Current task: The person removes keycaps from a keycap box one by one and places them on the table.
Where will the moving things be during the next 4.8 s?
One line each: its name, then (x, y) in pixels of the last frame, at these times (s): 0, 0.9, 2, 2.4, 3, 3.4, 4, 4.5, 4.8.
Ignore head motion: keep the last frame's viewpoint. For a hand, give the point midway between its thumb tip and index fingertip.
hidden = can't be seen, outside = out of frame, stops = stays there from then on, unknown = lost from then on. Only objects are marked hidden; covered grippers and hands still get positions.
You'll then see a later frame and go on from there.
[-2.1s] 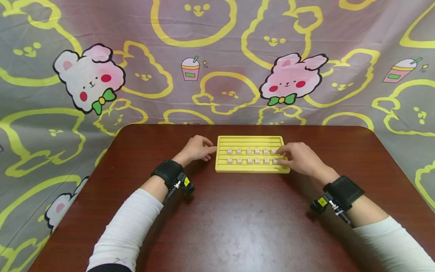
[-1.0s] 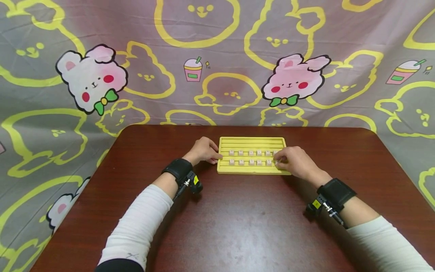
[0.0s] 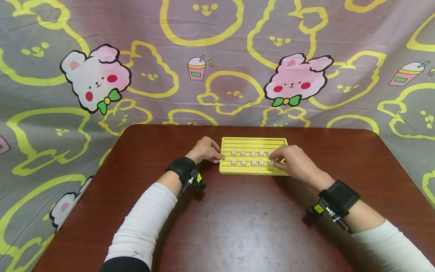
pale pink keycap: (272, 162) (243, 174) (222, 183) stops
right hand: (259, 162) (230, 173) (210, 182) (209, 181) (209, 183) (208, 183) (208, 184) (211, 180) (221, 172)

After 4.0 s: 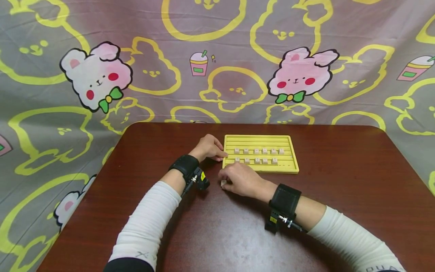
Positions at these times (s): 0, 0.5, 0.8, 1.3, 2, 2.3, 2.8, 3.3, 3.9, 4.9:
pale pink keycap: (275, 161) (275, 161) (275, 161) (275, 161) (275, 161) (275, 161) (274, 160) (274, 160) (274, 159) (262, 163)
right hand: (211, 182) (214, 178) (224, 170) (244, 161) (261, 159) (261, 159) (260, 160) (261, 160) (260, 158) (249, 163)

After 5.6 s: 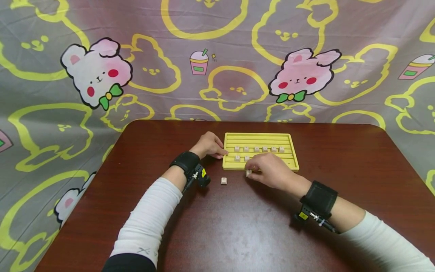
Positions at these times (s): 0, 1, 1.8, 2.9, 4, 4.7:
pale pink keycap: (249, 173) (237, 180) hidden (234, 181) stops
right hand: (236, 173) (223, 179) unknown

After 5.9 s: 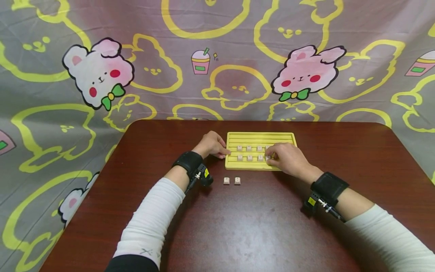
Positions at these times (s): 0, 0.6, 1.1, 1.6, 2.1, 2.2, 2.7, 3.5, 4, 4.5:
pale pink keycap: (268, 158) (269, 158) (266, 161) (262, 168) (257, 173) (255, 175) (251, 178) (249, 181) stops
right hand: (254, 159) (255, 159) (253, 162) (248, 167) (244, 174) (243, 174) (239, 177) (236, 181) stops

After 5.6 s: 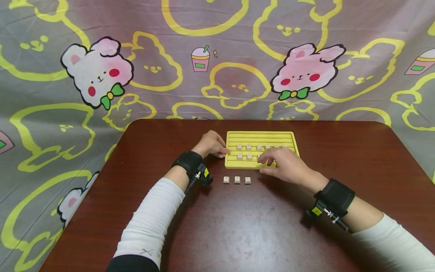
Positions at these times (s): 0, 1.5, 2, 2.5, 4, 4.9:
pale pink keycap: hidden (260, 157) (260, 157) (261, 157) (263, 162) (260, 172)

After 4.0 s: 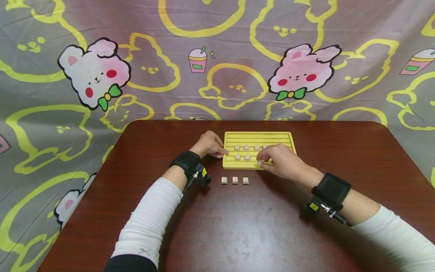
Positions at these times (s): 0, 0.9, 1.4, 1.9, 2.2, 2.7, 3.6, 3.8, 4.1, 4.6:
pale pink keycap: (260, 162) (257, 172) (256, 176) (256, 179) stops
right hand: (248, 163) (245, 172) (243, 176) (242, 178) (242, 179) (241, 179) (241, 179) (242, 175) (244, 168) (241, 160)

